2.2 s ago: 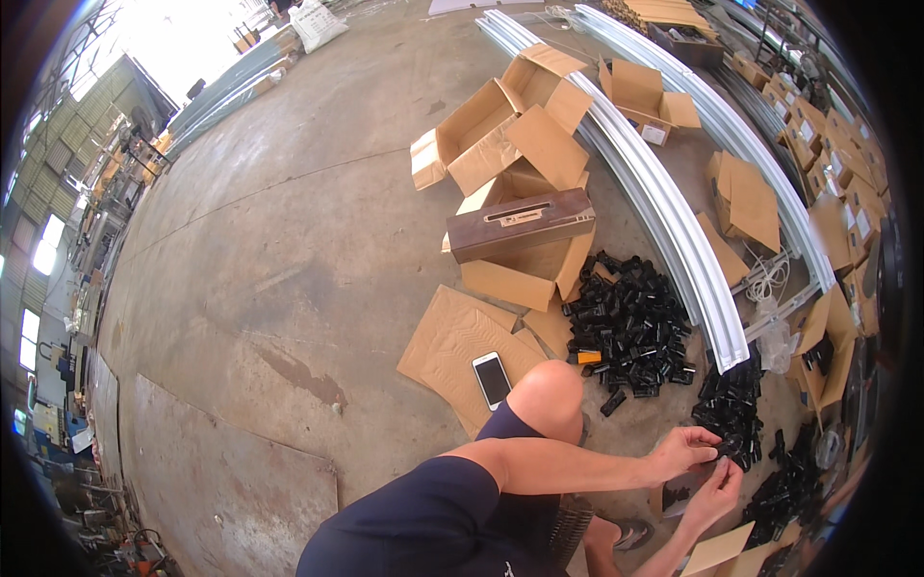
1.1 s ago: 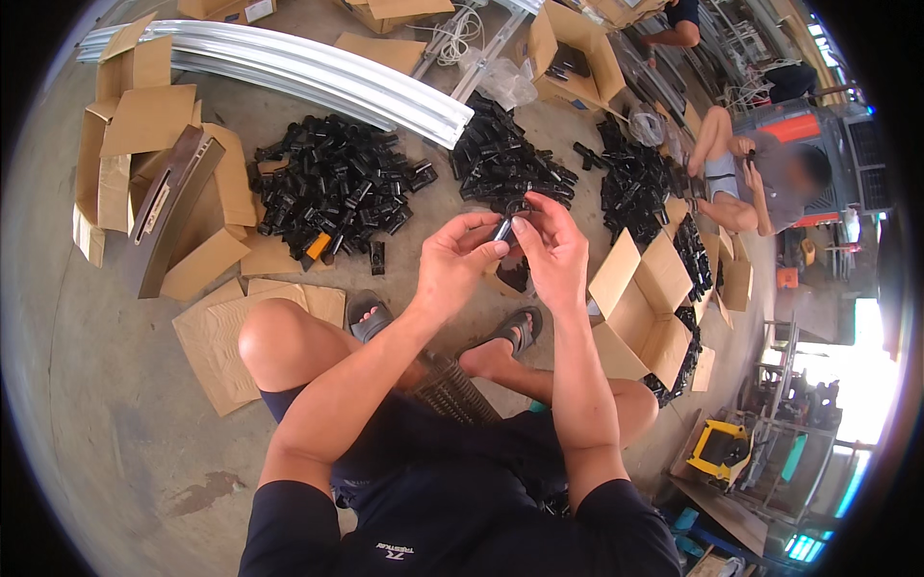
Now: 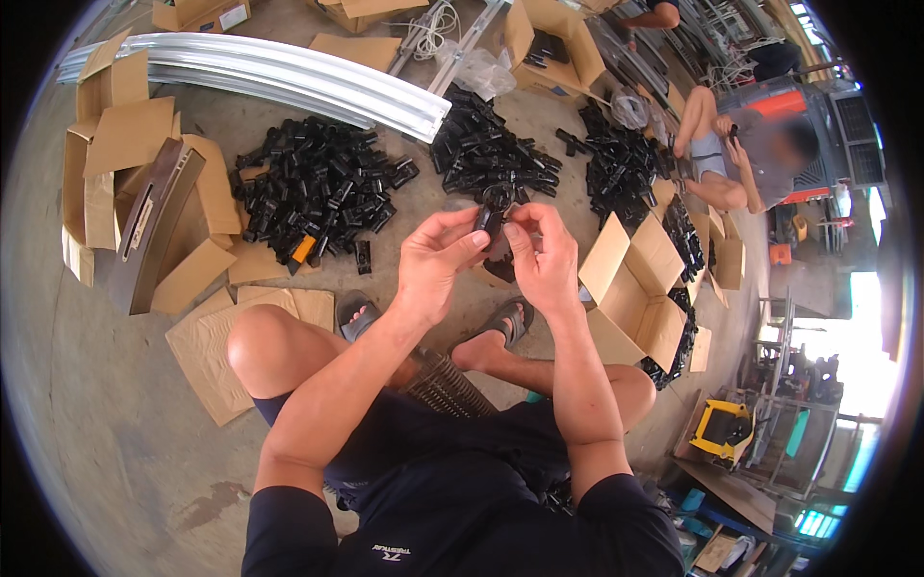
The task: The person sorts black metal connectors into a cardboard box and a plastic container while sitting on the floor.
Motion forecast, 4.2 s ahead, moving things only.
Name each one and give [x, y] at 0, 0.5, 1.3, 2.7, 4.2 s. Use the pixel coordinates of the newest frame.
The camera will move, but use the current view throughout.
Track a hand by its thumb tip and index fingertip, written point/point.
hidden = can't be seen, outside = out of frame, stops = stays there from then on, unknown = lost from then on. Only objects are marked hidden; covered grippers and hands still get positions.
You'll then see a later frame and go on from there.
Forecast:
left hand: [479, 236]/[476, 213] [481, 236]/[479, 214] [476, 233]/[476, 212] [431, 218]/[426, 204] [282, 224]/[279, 209]
right hand: [513, 218]/[517, 222] [507, 220]/[511, 228] [502, 223]/[509, 227] [483, 228]/[491, 245] [627, 323]/[629, 335]

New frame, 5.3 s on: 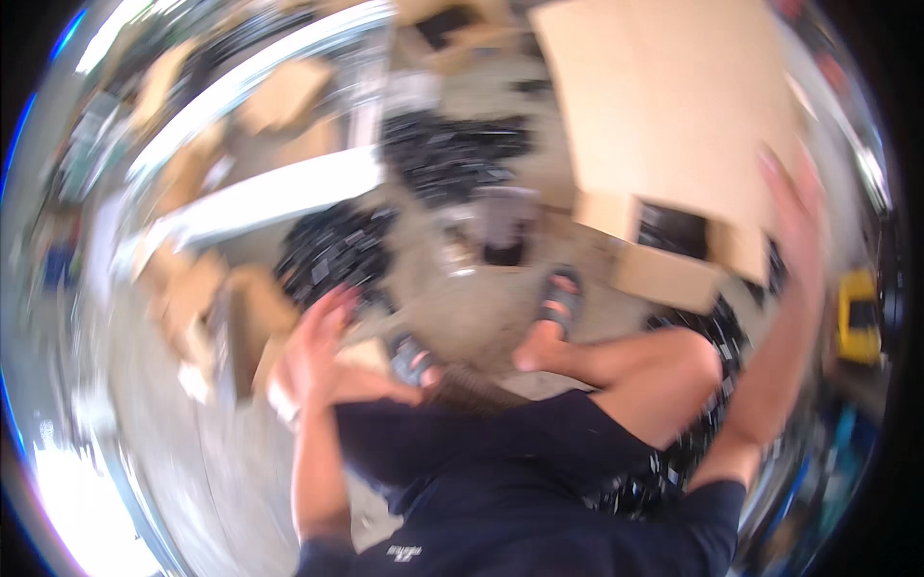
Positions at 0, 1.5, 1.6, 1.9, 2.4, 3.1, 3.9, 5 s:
left hand: [345, 307]/[347, 282] [288, 291]/[289, 284] [288, 290]/[290, 283] [285, 307]/[284, 288] [343, 348]/[346, 312] [490, 314]/[496, 292] [518, 315]/[520, 309] [634, 228]/[645, 233]
right hand: [781, 164]/[785, 145] [662, 281]/[673, 267] [662, 279]/[673, 266] [649, 287]/[661, 272] [645, 296]/[661, 277] [661, 250]/[664, 251] [661, 250]/[664, 250] [659, 225]/[664, 221]

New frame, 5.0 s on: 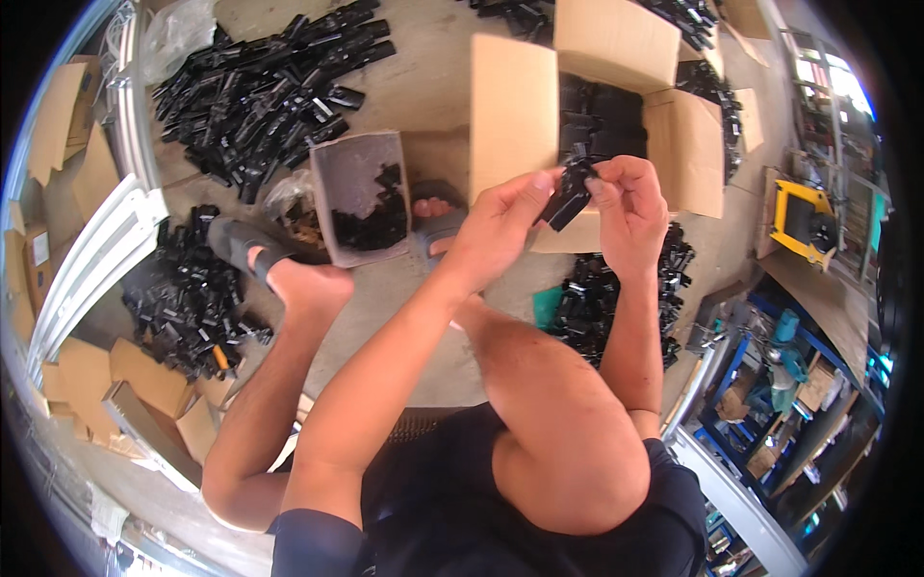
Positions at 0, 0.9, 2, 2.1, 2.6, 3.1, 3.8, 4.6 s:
black metal pipe connector: [570, 192] [336, 314] [341, 300] [343, 303] [341, 304] [344, 301] [344, 304] [322, 296]
left hand: [549, 186]/[562, 179] [319, 321]/[338, 295] [345, 322]/[344, 300] [346, 323]/[345, 302] [345, 325]/[335, 302] [359, 329]/[337, 299] [361, 332]/[336, 300] [333, 317]/[284, 285]
right hand: [591, 178]/[600, 172] [344, 315]/[344, 291] [337, 304]/[330, 282] [335, 310]/[330, 283] [330, 309]/[333, 291] [344, 309]/[334, 284] [346, 315]/[331, 282] [348, 197]/[351, 186]

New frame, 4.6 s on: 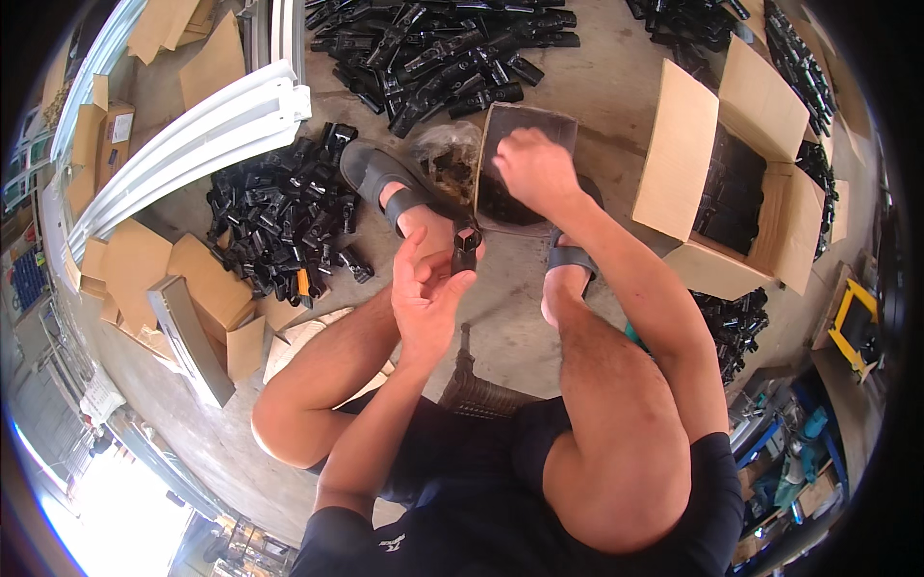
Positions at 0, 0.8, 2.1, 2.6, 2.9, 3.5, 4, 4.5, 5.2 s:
black metal pipe connector: [465, 252] [458, 248] [452, 259] [450, 262] [449, 259] [397, 232] [391, 235] [394, 234] [409, 239]
left hand: [471, 276]/[425, 229] [462, 273]/[409, 224] [458, 273]/[432, 227] [456, 274]/[438, 248] [453, 270]/[437, 246] [392, 254]/[386, 234] [382, 254]/[382, 235] [388, 252]/[384, 235] [401, 251]/[398, 236]
right hand: [502, 166]/[507, 156] [516, 184]/[515, 173] [466, 248]/[456, 238] [474, 258]/[453, 247] [466, 253]/[453, 233] [452, 176]/[457, 178] [445, 184]/[448, 182] [444, 201]/[447, 193] [445, 192]/[455, 183]

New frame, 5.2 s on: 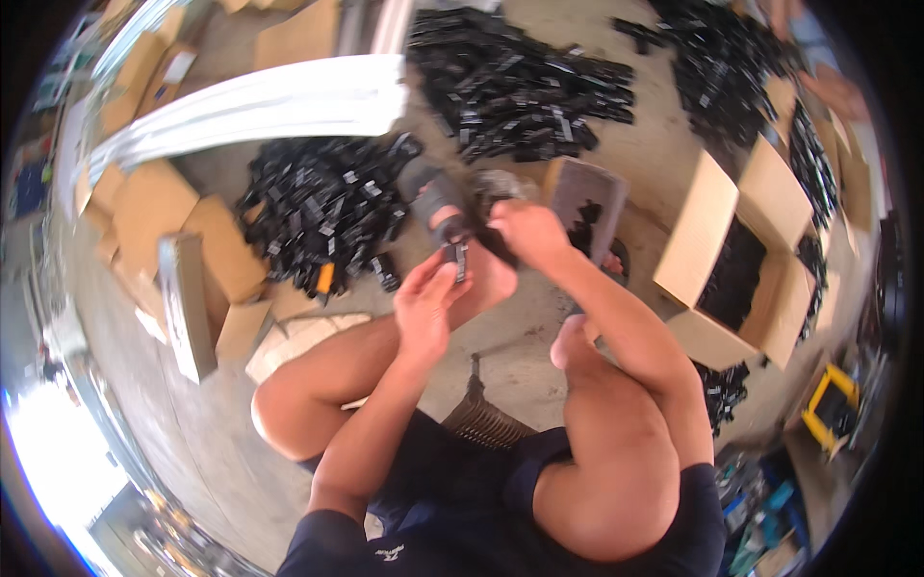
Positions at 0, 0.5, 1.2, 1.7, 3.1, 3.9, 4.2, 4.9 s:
black metal pipe connector: [456, 258] [502, 289] [527, 340] [541, 345] [540, 362] [557, 366] [563, 367] [564, 361]
left hand: [448, 267]/[445, 253] [485, 298]/[486, 264] [507, 348]/[516, 324] [523, 350]/[533, 327] [520, 380]/[527, 352] [537, 385]/[546, 360] stops
right hand: [493, 225]/[503, 219] [762, 288]/[751, 258] [560, 380]/[556, 366] [563, 363]/[562, 351] [555, 379]/[557, 372] [565, 376]/[568, 370] [574, 381]/[577, 375] [574, 371]/[578, 371]

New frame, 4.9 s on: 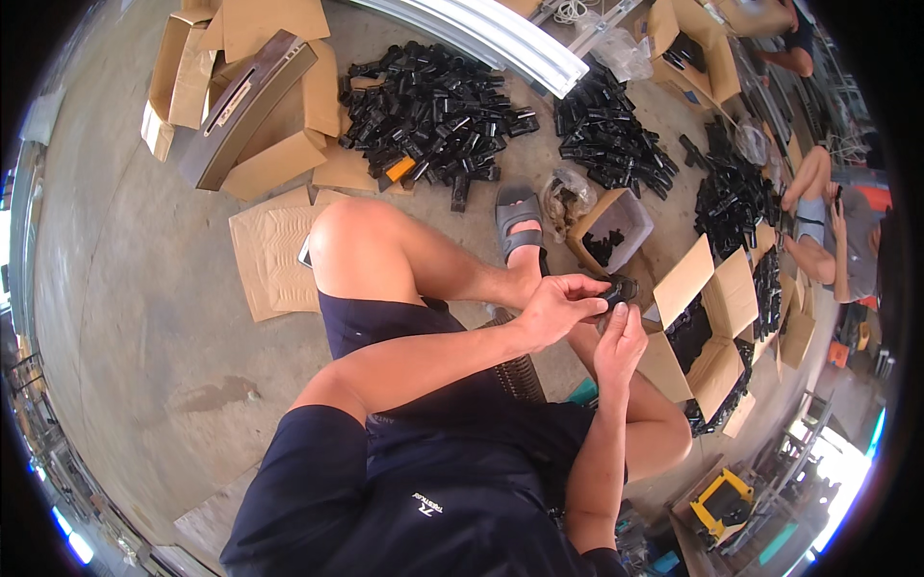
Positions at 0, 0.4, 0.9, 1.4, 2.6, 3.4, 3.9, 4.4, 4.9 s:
left hand: [602, 303]/[609, 288] [601, 304]/[608, 291] [600, 294]/[605, 286] [595, 291]/[599, 281] [482, 167]/[459, 158] [514, 256]/[502, 253] [509, 260]/[498, 259] [516, 262]/[507, 259] [613, 293]/[619, 302]
right hand: [619, 306]/[614, 313] [619, 306]/[617, 311] [614, 300]/[613, 309] [612, 294]/[612, 299] [577, 303]/[582, 310] [712, 315]/[712, 322] [670, 319]/[664, 325] [671, 321]/[668, 326] [683, 302]/[682, 296]

